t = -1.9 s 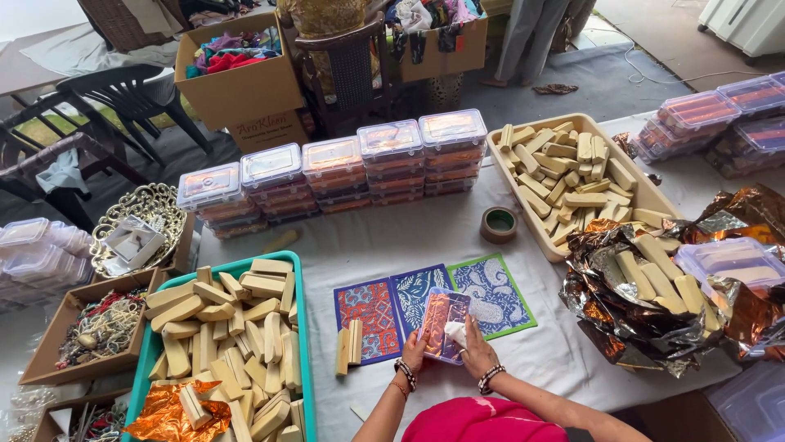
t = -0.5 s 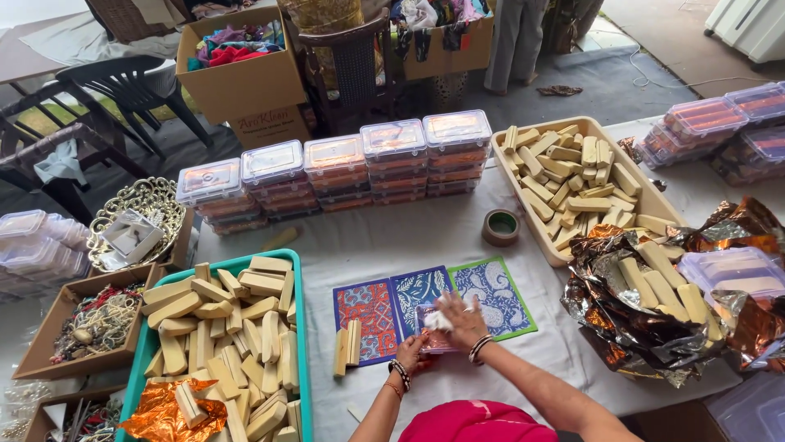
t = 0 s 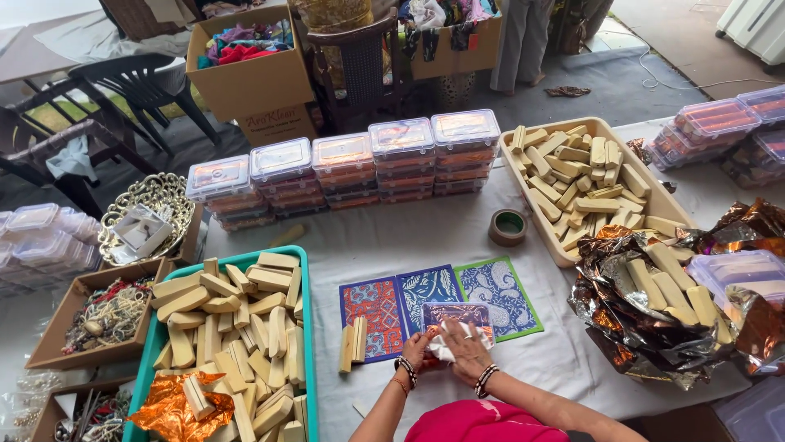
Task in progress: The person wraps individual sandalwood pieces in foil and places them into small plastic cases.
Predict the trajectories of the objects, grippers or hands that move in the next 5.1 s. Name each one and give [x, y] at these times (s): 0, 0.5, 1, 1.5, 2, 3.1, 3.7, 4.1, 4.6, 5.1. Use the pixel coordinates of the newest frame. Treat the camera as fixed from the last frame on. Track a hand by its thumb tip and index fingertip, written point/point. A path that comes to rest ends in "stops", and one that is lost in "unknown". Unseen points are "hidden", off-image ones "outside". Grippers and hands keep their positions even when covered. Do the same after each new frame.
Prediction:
clear plastic case with copper foil contents: [457, 328] [456, 327] [454, 328] [458, 327] [457, 325] [443, 320] [449, 324] [451, 330] stops
small white wiping cloth: [444, 345] [476, 313] [445, 316] [465, 347] [479, 339] [480, 330] [458, 296] [436, 322] [448, 346] [450, 305]
right hand: [462, 354]/[443, 318] [473, 322]/[474, 292] [438, 327]/[437, 296] [471, 360]/[460, 322] [478, 350]/[473, 315] [473, 312]/[468, 312] [451, 299]/[452, 289] [437, 337]/[425, 314] [457, 365]/[440, 327] [448, 312]/[452, 286]

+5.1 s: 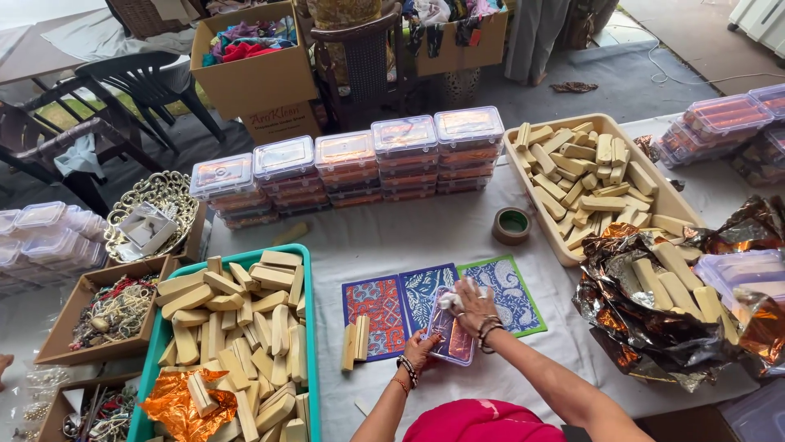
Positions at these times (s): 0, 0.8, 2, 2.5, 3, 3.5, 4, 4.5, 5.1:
small white wiping cloth: [451, 301] [460, 313] [458, 299] [487, 314] [433, 342] [442, 321] [439, 308] [451, 295] [457, 306]
right hand: [449, 308]/[453, 282] [461, 314]/[463, 289] [447, 305]/[445, 280] [487, 310]/[485, 294] [430, 349]/[421, 325] [446, 336]/[444, 306] [441, 320]/[438, 296] [450, 309]/[448, 285] [458, 321]/[453, 294]

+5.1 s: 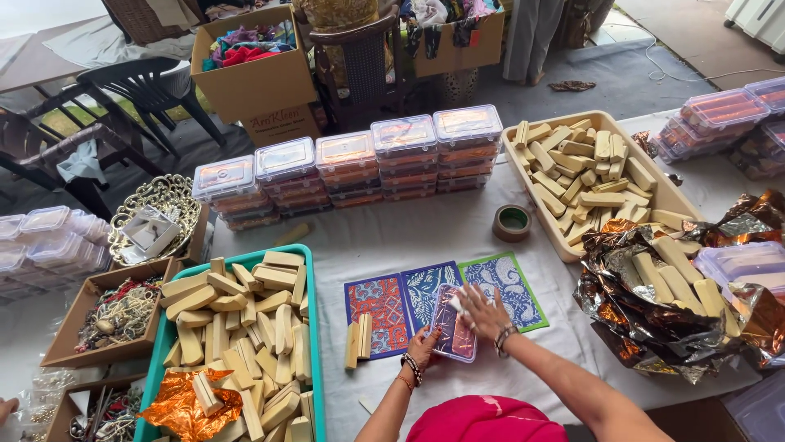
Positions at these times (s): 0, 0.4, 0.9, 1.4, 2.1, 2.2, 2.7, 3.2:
small white wiping cloth: [459, 303] [434, 319] [468, 319] [487, 291] [491, 295] [485, 285] [446, 326] [492, 304]
right hand: [460, 318]/[455, 292] [440, 335]/[431, 308] [470, 331]/[471, 309] [477, 283]/[478, 273] [475, 300]/[472, 300] [473, 293]/[472, 289] [441, 329]/[432, 303] [488, 299]/[487, 286]

